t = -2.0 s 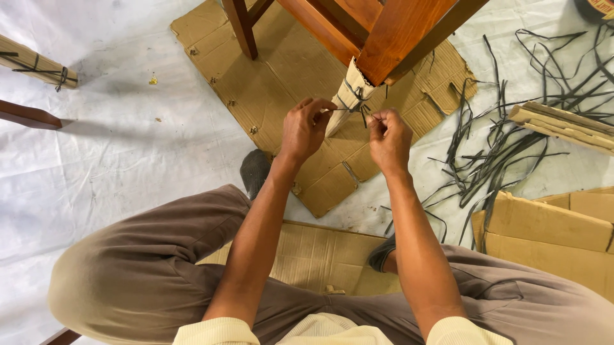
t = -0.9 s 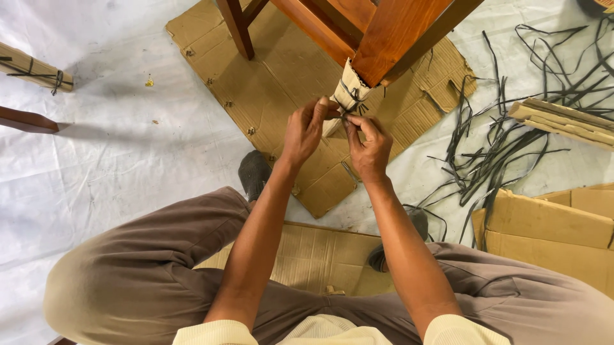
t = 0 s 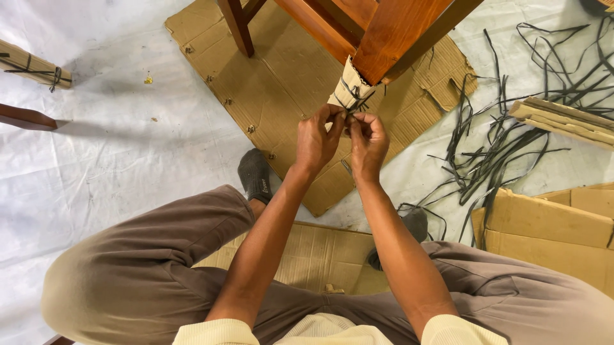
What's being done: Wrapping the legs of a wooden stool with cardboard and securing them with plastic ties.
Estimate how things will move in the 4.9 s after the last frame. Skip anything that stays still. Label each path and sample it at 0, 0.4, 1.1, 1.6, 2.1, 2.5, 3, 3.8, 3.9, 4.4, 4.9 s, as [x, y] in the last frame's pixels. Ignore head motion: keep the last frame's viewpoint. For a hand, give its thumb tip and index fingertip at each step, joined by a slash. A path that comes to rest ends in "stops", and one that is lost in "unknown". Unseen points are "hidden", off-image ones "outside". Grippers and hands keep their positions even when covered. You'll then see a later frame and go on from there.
black plastic tie: hidden hidden hidden hidden hidden hidden hidden [454, 168] [435, 159] [350, 167] [342, 160]
left hand: [341, 117]/[344, 115] [341, 118]/[342, 116] [345, 115]/[345, 112] [344, 108]/[342, 112] [343, 106]/[342, 109] [345, 112]/[349, 110] [390, 167]/[390, 165] [391, 193]/[392, 191] [387, 187]/[387, 184] [349, 158]/[350, 162] [309, 135]/[319, 141]
right hand: [351, 119]/[352, 117] [346, 124]/[346, 116] [345, 124]/[344, 119] [342, 125]/[344, 126] [340, 130]/[340, 133] [341, 137]/[341, 135] [391, 154]/[391, 150] [445, 186]/[444, 182] [434, 177]/[432, 172] [354, 175]/[353, 172] [350, 165]/[350, 167]

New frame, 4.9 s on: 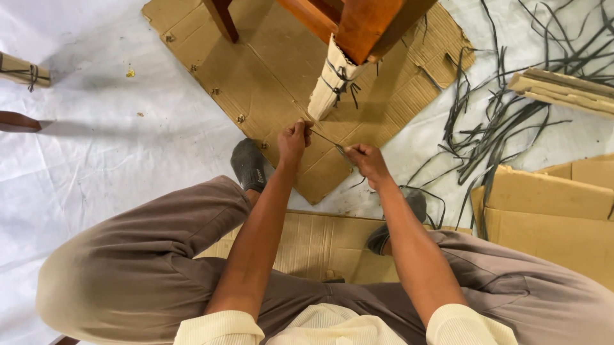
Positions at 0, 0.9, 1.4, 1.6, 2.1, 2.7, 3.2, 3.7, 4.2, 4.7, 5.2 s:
black plastic tie: [336, 145] [337, 76] [331, 95] [329, 104] [330, 112] [328, 115] [329, 115] [325, 112] [323, 114] [327, 109] [324, 108]
left hand: [300, 119]/[311, 126] [316, 75]/[320, 69] [316, 104]/[315, 105] [320, 108]/[318, 110] [327, 113]/[324, 114] [331, 116]/[328, 116] [331, 116]/[327, 116] [322, 124]/[321, 116] [321, 122]/[319, 124] [319, 108]/[321, 113] [322, 120]/[324, 111]
right hand: [344, 149]/[345, 151] [346, 78]/[348, 69] [349, 104]/[348, 109] [341, 115]/[340, 121] [326, 127]/[324, 131] [332, 130]/[328, 130] [328, 129]/[331, 120] [330, 121]/[328, 116] [329, 121]/[323, 115] [329, 114]/[330, 112] [328, 117]/[324, 113]

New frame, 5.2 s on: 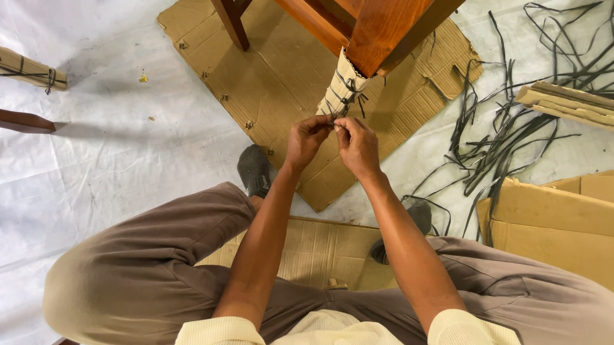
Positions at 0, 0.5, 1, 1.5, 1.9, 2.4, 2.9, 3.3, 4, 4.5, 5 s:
left hand: [331, 130]/[333, 121] [330, 125]/[326, 122] [329, 128]/[329, 124] [328, 123]/[327, 119] [319, 115]/[319, 112] [316, 115]/[316, 112] [321, 128]/[329, 123] [331, 131]/[335, 128] [331, 120]/[332, 115] stops
right hand: [337, 128]/[334, 124] [345, 129]/[345, 127] [348, 127]/[350, 127] [354, 122]/[355, 122] [360, 117]/[363, 117] [358, 119]/[361, 120] [341, 130]/[340, 122] [338, 121]/[334, 116] [341, 124]/[335, 119] [338, 121]/[336, 119] [343, 118]/[344, 118]

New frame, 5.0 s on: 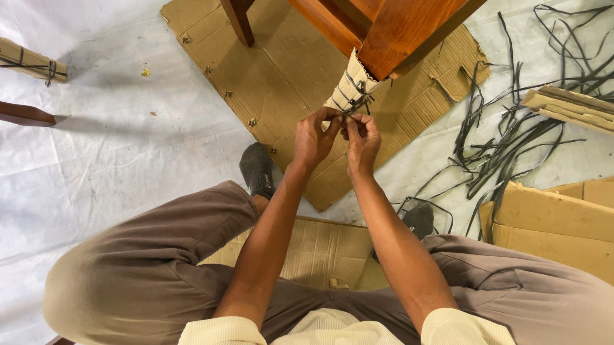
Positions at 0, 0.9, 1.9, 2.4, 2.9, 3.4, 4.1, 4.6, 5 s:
left hand: [339, 121]/[341, 117] [333, 124]/[344, 120] [337, 119]/[340, 113] [334, 115]/[335, 110] [335, 114]/[336, 109] [338, 126]/[338, 120] [339, 122]/[338, 118] [347, 120]/[342, 119] [386, 170]/[382, 167]
right hand: [349, 117]/[350, 118] [342, 120]/[344, 115] [342, 119]/[342, 117] [344, 126]/[344, 128] [336, 133]/[336, 135] [336, 137]/[334, 137] [333, 145]/[331, 144] [349, 157]/[345, 157] [407, 169]/[418, 167]

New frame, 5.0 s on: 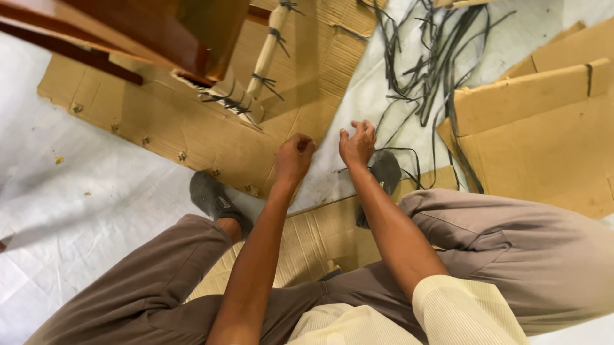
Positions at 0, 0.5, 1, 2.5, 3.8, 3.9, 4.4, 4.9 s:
black plastic tie: hidden [367, 112] [291, 151] [314, 91] [249, 126] [249, 124] [248, 127] [250, 132]
left hand: [314, 145]/[310, 143] [328, 156]/[324, 153] [286, 143]/[286, 144] [218, 125]/[212, 118] [246, 128]/[249, 131] [251, 128]/[252, 130] [255, 128]/[255, 129] [254, 132]/[253, 132]
right hand: [342, 131]/[352, 124] [356, 140]/[356, 128] [296, 157]/[297, 158] [320, 92]/[320, 98] [263, 121]/[263, 126] [260, 127]/[261, 129] [254, 145]/[252, 148] [252, 140]/[252, 135]

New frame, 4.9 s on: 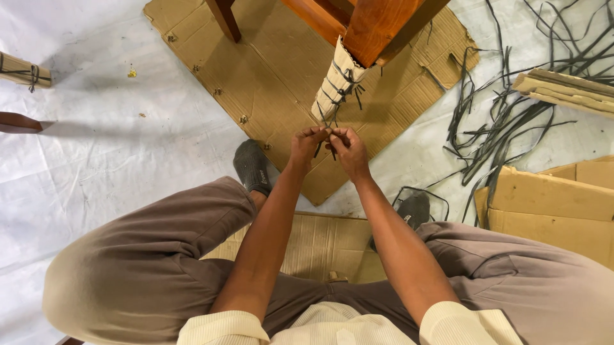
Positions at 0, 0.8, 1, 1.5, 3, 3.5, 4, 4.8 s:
black plastic tie: [327, 129] [326, 127] [323, 123] [328, 115] stops
left hand: [330, 131]/[328, 131] [319, 141]/[317, 136] [315, 125]/[315, 129] [323, 116]/[326, 119] [304, 100]/[300, 105] [310, 117]/[321, 110] [318, 126]/[323, 122] [321, 116]/[323, 114]
right hand: [328, 137]/[328, 133] [334, 129]/[324, 125] [330, 128]/[326, 125] [334, 124]/[333, 123] [342, 123]/[339, 122] [341, 126]/[337, 117] [327, 120]/[321, 111] [326, 120]/[326, 118]

